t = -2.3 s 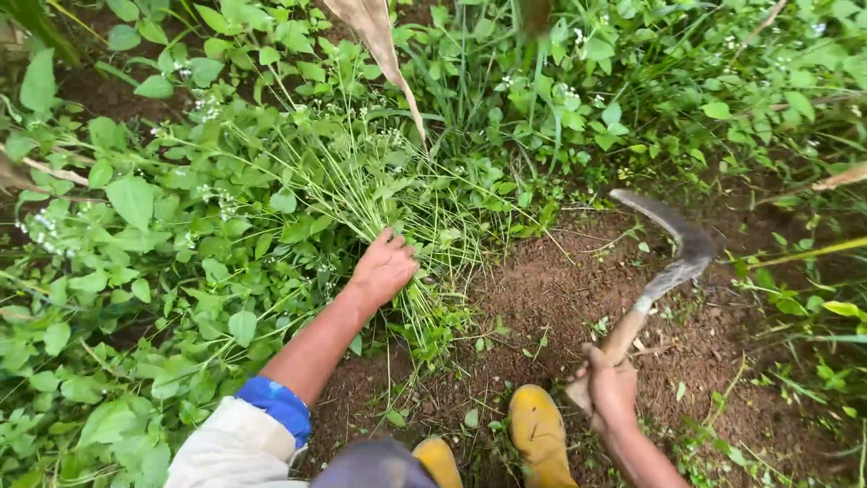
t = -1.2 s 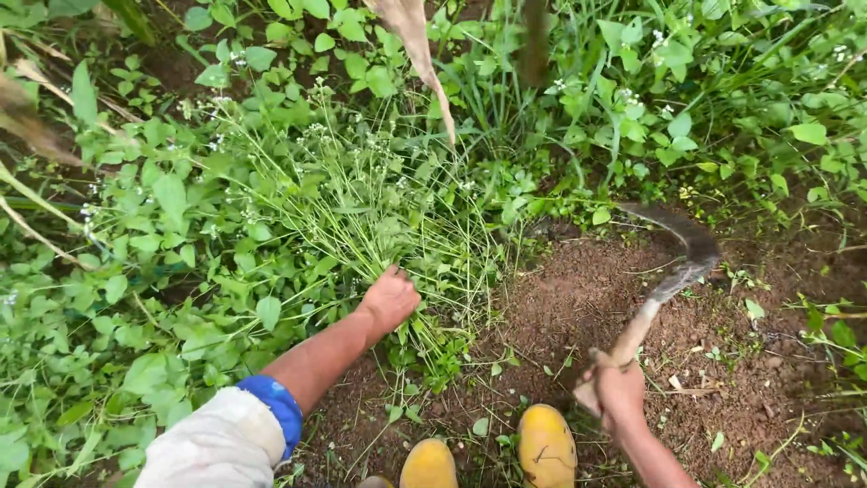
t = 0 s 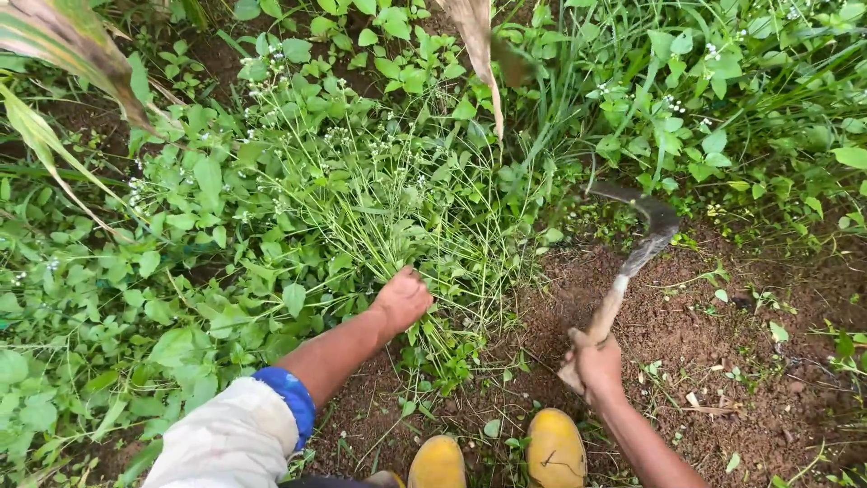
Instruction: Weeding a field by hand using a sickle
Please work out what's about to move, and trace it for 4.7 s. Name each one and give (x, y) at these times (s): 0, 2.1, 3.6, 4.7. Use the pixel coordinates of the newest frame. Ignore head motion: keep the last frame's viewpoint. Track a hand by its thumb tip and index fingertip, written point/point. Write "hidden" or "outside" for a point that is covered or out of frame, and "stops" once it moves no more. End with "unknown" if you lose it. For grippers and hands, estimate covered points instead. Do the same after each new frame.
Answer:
left hand: (383, 298)/(425, 294) (429, 284)/(476, 284) (376, 299)/(394, 298) (339, 358)/(345, 351)
right hand: (570, 339)/(571, 338) (514, 395)/(520, 375) (513, 463)/(516, 431) (534, 376)/(538, 375)

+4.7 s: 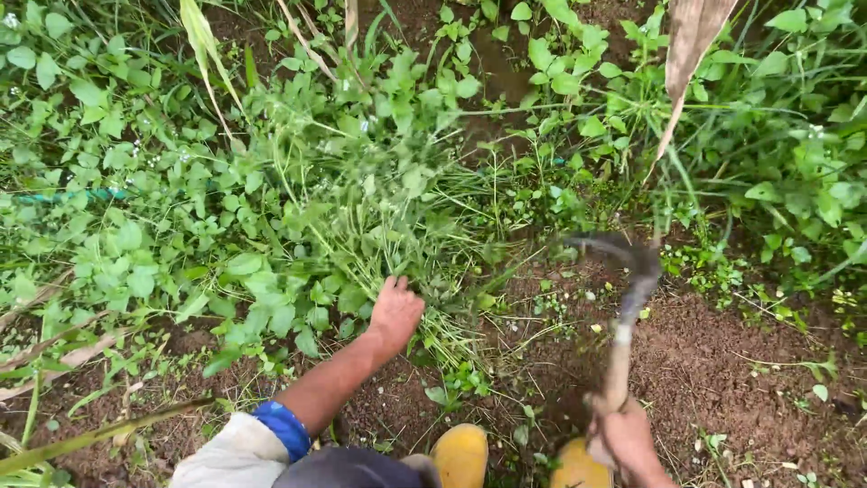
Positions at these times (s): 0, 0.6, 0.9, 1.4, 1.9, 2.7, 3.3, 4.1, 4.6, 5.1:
left hand: (398, 321)/(404, 315) (395, 360)/(393, 348) (397, 357)/(395, 349) (401, 355)/(395, 352) (404, 358)/(394, 352) (402, 350)/(395, 359) (400, 348)/(394, 355) (398, 351)/(399, 351) (401, 350)/(396, 354) (399, 349)/(402, 346)
right hand: (585, 403)/(588, 404) (568, 375)/(570, 370) (529, 423)/(533, 408) (535, 359)/(540, 358) (540, 322)/(541, 319) (526, 361)/(528, 348) (522, 329)/(524, 317) (502, 289)/(508, 279) (491, 285)/(498, 274) (503, 357)/(507, 344)

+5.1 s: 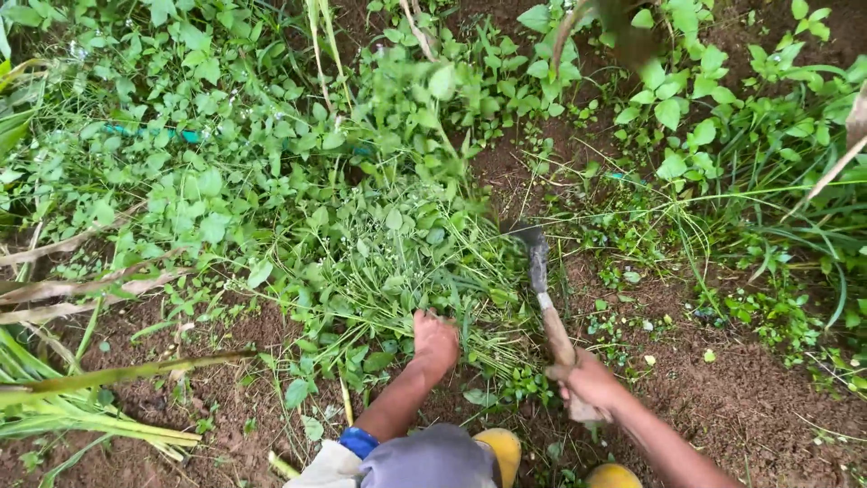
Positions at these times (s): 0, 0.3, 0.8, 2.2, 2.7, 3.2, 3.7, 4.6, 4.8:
left hand: (443, 342)/(445, 339) (442, 341)/(452, 329) (470, 316)/(496, 298) (567, 307)/(561, 295) (545, 349)/(567, 277) (505, 340)/(542, 264) (499, 355)/(504, 286) (513, 246)/(503, 249) (537, 258)/(531, 257)
right hand: (550, 372)/(554, 360) (553, 442)/(557, 418) outside/(567, 461) (687, 486)/(688, 468) (638, 428)/(653, 419) outside/(606, 467) (619, 481)/(641, 468) (651, 448)/(668, 438) (641, 420)/(654, 415)

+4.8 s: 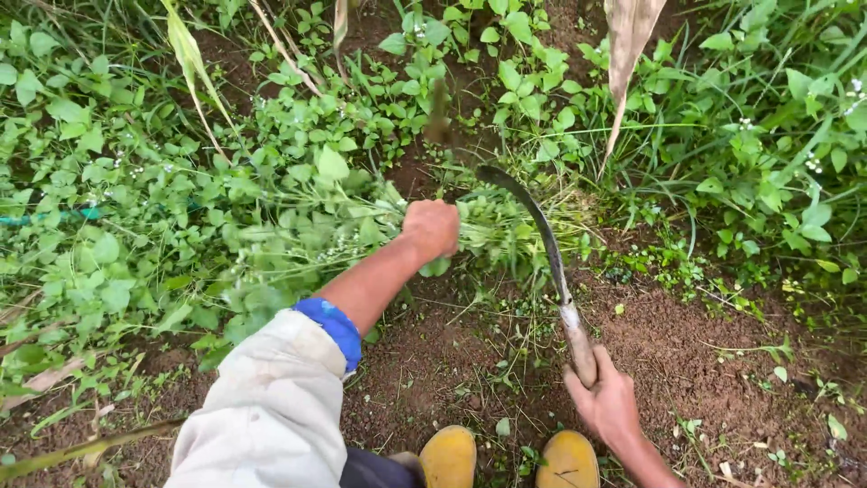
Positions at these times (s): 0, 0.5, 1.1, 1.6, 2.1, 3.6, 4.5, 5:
left hand: (442, 248)/(437, 248) (462, 259)/(452, 256) (451, 171)/(434, 184) (526, 125)/(469, 117) (467, 210)/(439, 187) (425, 393)/(403, 373) (344, 401)/(333, 379) (295, 348)/(294, 345)
right hand: (569, 374)/(579, 367) (553, 398)/(563, 371) (539, 432)/(549, 411) (576, 396)/(578, 391) (568, 388)/(567, 381) (545, 390)/(541, 402) (542, 383)/(543, 394) unknown

